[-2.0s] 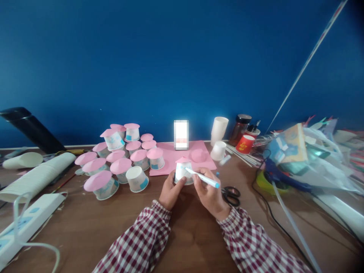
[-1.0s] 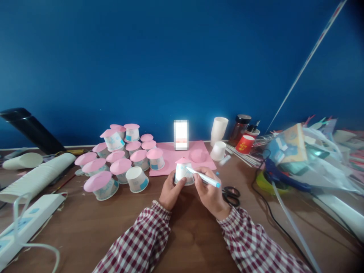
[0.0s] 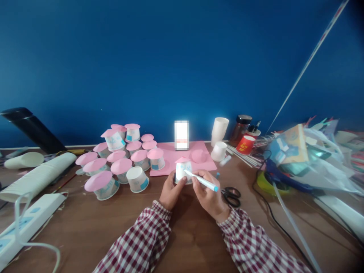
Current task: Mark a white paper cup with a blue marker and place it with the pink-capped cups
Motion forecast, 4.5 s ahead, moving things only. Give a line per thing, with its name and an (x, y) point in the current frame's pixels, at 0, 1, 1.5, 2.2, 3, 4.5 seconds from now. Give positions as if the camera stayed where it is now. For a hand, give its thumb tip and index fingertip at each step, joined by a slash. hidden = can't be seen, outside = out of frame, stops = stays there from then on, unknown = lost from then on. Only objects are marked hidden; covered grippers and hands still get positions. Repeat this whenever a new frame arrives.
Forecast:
white and blue marker: (202, 180) (201, 180) (201, 180) (201, 180) (206, 177) (205, 167)
left hand: (185, 177)/(184, 170) (186, 177)/(184, 170) (186, 177)/(184, 170) (186, 177)/(184, 170) (184, 176)/(183, 170) (178, 172)/(178, 167)
right hand: (195, 179)/(193, 176) (195, 178)/(192, 176) (194, 178)/(192, 176) (194, 178)/(192, 176) (198, 176)/(196, 173) (201, 174)/(205, 155)

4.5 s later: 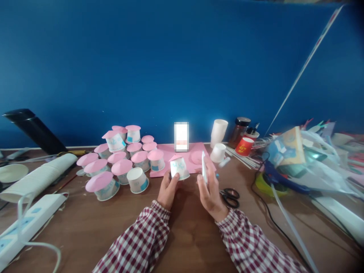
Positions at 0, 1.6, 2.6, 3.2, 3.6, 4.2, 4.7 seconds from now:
white paper cup with pink cap: (179, 167) (177, 173) (177, 180) (177, 180) (177, 180) (174, 179) (172, 179)
white and blue marker: (204, 168) (202, 164) (198, 163) (195, 164) (196, 164) (192, 166) (189, 167)
left hand: (177, 173)/(178, 168) (183, 183)/(174, 171) unknown
right hand: (200, 175)/(204, 157) (201, 173)/(197, 173) (198, 172)/(194, 174) (196, 173)/(193, 175) (196, 174)/(193, 175) (193, 176)/(190, 173) (191, 177)/(188, 177)

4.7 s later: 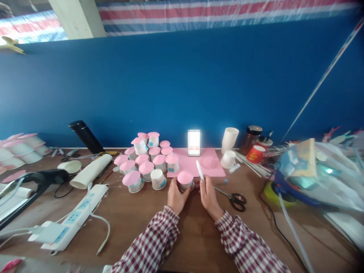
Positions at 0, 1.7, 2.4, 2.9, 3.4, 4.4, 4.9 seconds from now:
white paper cup with pink cap: (185, 180) (150, 143) (151, 144) stops
white and blue marker: (200, 171) (199, 172) (198, 172) (197, 172) (202, 177) (190, 181) (191, 181)
left hand: (189, 186)/(181, 178) (155, 148)/(148, 146) unknown
right hand: (202, 180)/(199, 180) (200, 179)/(197, 181) (200, 180)/(197, 183) (200, 179)/(197, 183) (205, 186)/(201, 183) (217, 200)/(212, 192) (239, 206)/(233, 203)

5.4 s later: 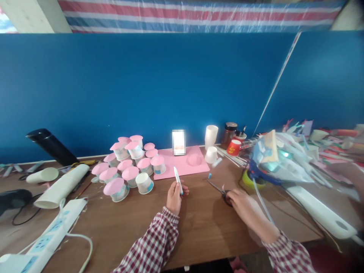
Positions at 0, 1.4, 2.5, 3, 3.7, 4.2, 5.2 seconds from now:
white and blue marker: (179, 181) (179, 180) (187, 181) (189, 180) (187, 181) stops
black-handled scissors: (224, 193) hidden (233, 193) stops
small blue marker cap: (209, 176) hidden (197, 166) (196, 166) (191, 170) (192, 172) (190, 174)
left hand: (180, 182)/(183, 182) (181, 182)/(183, 183) (185, 184)/(190, 184) stops
right hand: (234, 199)/(229, 202) (215, 171)/(213, 172) (198, 165)/(197, 164) (197, 165)/(196, 162) (191, 169)/(189, 170) (191, 171)/(190, 172) (187, 175)/(185, 178)

